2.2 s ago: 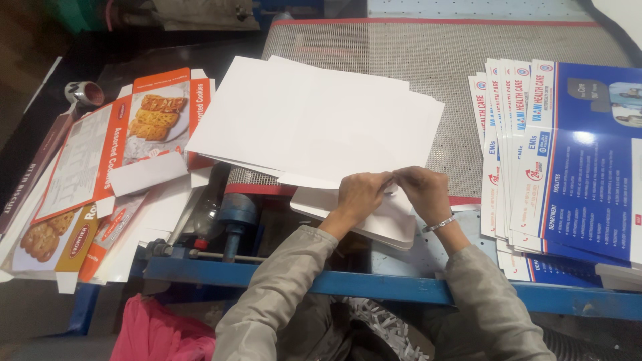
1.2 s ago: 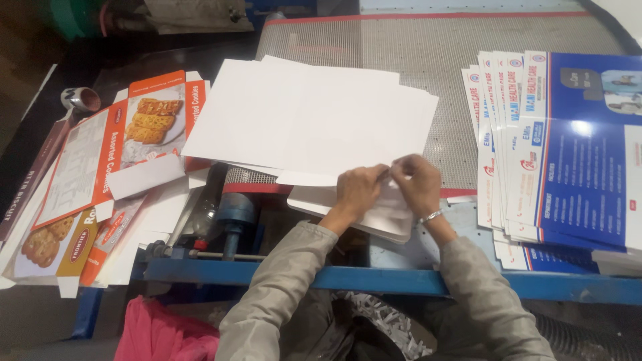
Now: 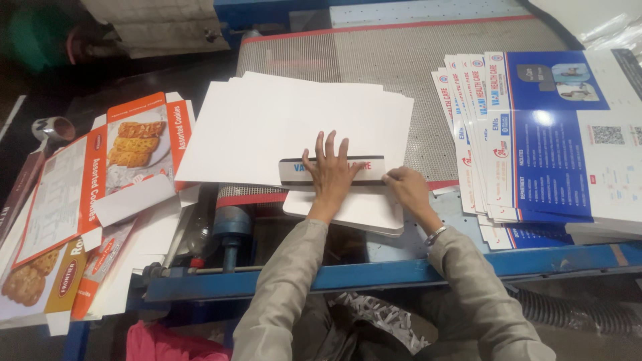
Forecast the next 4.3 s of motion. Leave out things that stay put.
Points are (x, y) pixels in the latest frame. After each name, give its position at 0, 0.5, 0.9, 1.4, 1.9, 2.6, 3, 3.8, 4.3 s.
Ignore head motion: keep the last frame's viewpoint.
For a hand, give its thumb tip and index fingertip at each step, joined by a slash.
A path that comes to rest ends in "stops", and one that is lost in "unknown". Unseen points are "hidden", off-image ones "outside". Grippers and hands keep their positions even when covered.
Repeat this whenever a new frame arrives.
white and blue printed card folder: (291, 132) (291, 133) (288, 130) (295, 127) (310, 124) (313, 128) (309, 139) (311, 133) (316, 132)
left hand: (366, 167)/(347, 142) (365, 167)/(351, 146) (363, 167)/(351, 145) (349, 169)/(347, 148) (324, 151)/(310, 132) (353, 163)/(350, 144) (375, 192)/(372, 167) (381, 186)/(374, 182) (396, 186)/(385, 188)
right hand: (385, 177)/(387, 177) (379, 173)/(389, 179) (378, 176)/(396, 178) (319, 187)/(331, 149) (307, 197)/(327, 159) (356, 183)/(379, 148) (375, 201)/(400, 165) (389, 191)/(394, 183) (392, 187)/(398, 188)

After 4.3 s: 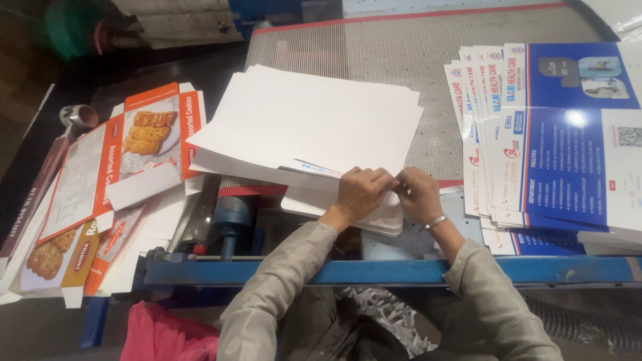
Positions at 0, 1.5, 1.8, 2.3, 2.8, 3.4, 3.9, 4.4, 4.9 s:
white and blue printed card folder: (309, 125) hidden (560, 135) stops
left hand: (396, 183)/(385, 185) (371, 244)/(381, 184) (373, 241)/(382, 183) (382, 228)/(382, 186) (377, 234)/(381, 184) (380, 234)/(382, 185) (389, 182)/(390, 176) (389, 187)/(391, 181) (388, 181)/(387, 179)

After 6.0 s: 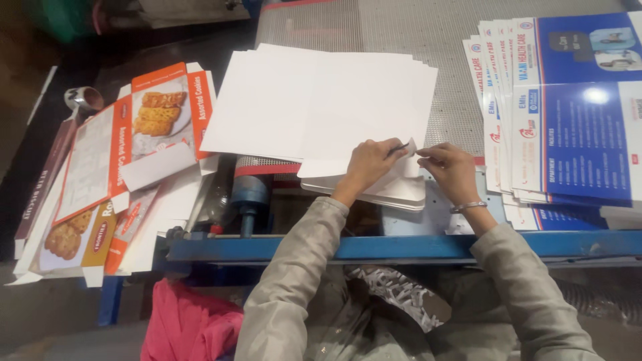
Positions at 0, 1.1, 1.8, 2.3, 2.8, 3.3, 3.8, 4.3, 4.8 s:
white and blue printed card folder: (313, 108) (319, 107) (319, 102) (315, 103) (324, 103) (320, 104) (319, 95) (321, 91) (327, 94)
left hand: (406, 151)/(401, 150) (356, 139)/(336, 120) (349, 148)/(340, 118) (369, 146)/(362, 122) (376, 151)/(376, 124) (324, 141)/(323, 125) (369, 149)/(364, 145) (388, 144)/(380, 148) (383, 138)/(372, 150)
right hand: (423, 162)/(422, 153) (421, 151)/(428, 156) (331, 147)/(339, 114) (362, 125)/(377, 93) (365, 148)/(378, 110) (387, 164)/(390, 128) (392, 155)/(393, 146) (384, 150)/(392, 150) (377, 159)/(390, 159)

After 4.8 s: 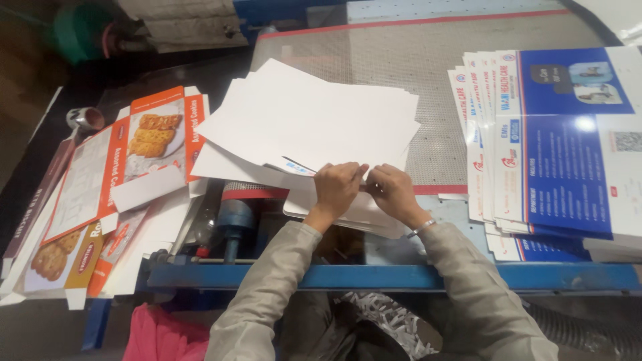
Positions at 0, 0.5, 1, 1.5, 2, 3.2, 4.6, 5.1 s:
white and blue printed card folder: (311, 122) (436, 130) (577, 140) (559, 131) stops
left hand: (368, 164)/(357, 175) (377, 190)/(361, 151) (366, 240)/(370, 181) (383, 226)/(381, 187) (382, 184)/(378, 183) (378, 179)/(377, 177) (351, 180)/(343, 171) (332, 172)/(307, 154)

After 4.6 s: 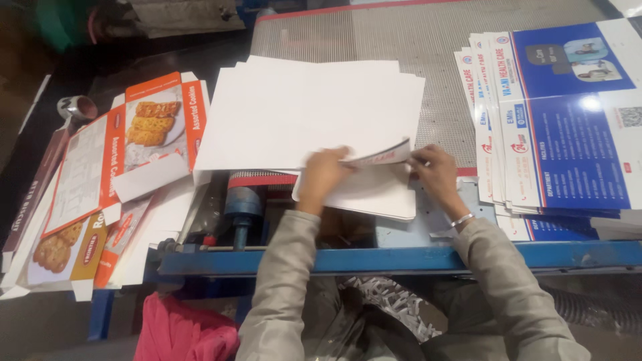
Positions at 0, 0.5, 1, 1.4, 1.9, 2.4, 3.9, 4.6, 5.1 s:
white and blue printed card folder: (309, 116) (313, 120) (315, 117) (315, 116) (315, 117) (314, 115) (297, 119) (308, 108) (310, 100)
left hand: (360, 166)/(352, 157) (340, 159)/(314, 140) (352, 163)/(344, 136) (349, 160)/(345, 138) (364, 158)/(358, 136) (366, 158)/(364, 137) (389, 163)/(386, 141) (396, 148)/(387, 147) (381, 133)/(366, 146)
right hand: (410, 160)/(412, 156) (416, 157)/(422, 162) (380, 156)/(382, 139) (358, 147)/(366, 116) (407, 134)/(416, 135) (412, 145)/(420, 147) (405, 145)/(400, 137) (390, 149)/(394, 146) (372, 153)/(386, 152)

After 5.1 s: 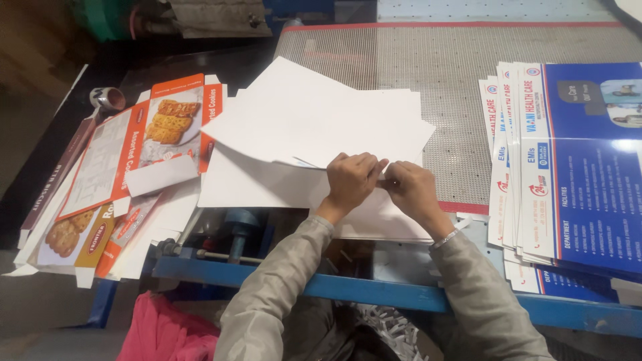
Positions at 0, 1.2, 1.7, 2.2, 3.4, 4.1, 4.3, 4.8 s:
white and blue printed card folder: (317, 120) (629, 177) (608, 169) stops
white and blue printed card folder: hidden (309, 152) (311, 141) stops
white tape backing strip: hidden hidden hidden hidden hidden (457, 243) (426, 208) (463, 223)
left hand: (388, 159)/(372, 172) (364, 251)/(385, 189) (348, 240)/(372, 179) (406, 202)/(398, 195) (397, 194)/(393, 193) (396, 183)/(388, 183) (397, 181)/(388, 182) (388, 188)/(379, 181)
right hand: (378, 178)/(392, 180) (597, 237)/(619, 217) (428, 221)/(410, 205) (410, 190)/(408, 185) (405, 193)/(405, 184) (452, 219)/(445, 208) (421, 195)/(420, 188) (404, 193)/(408, 190)

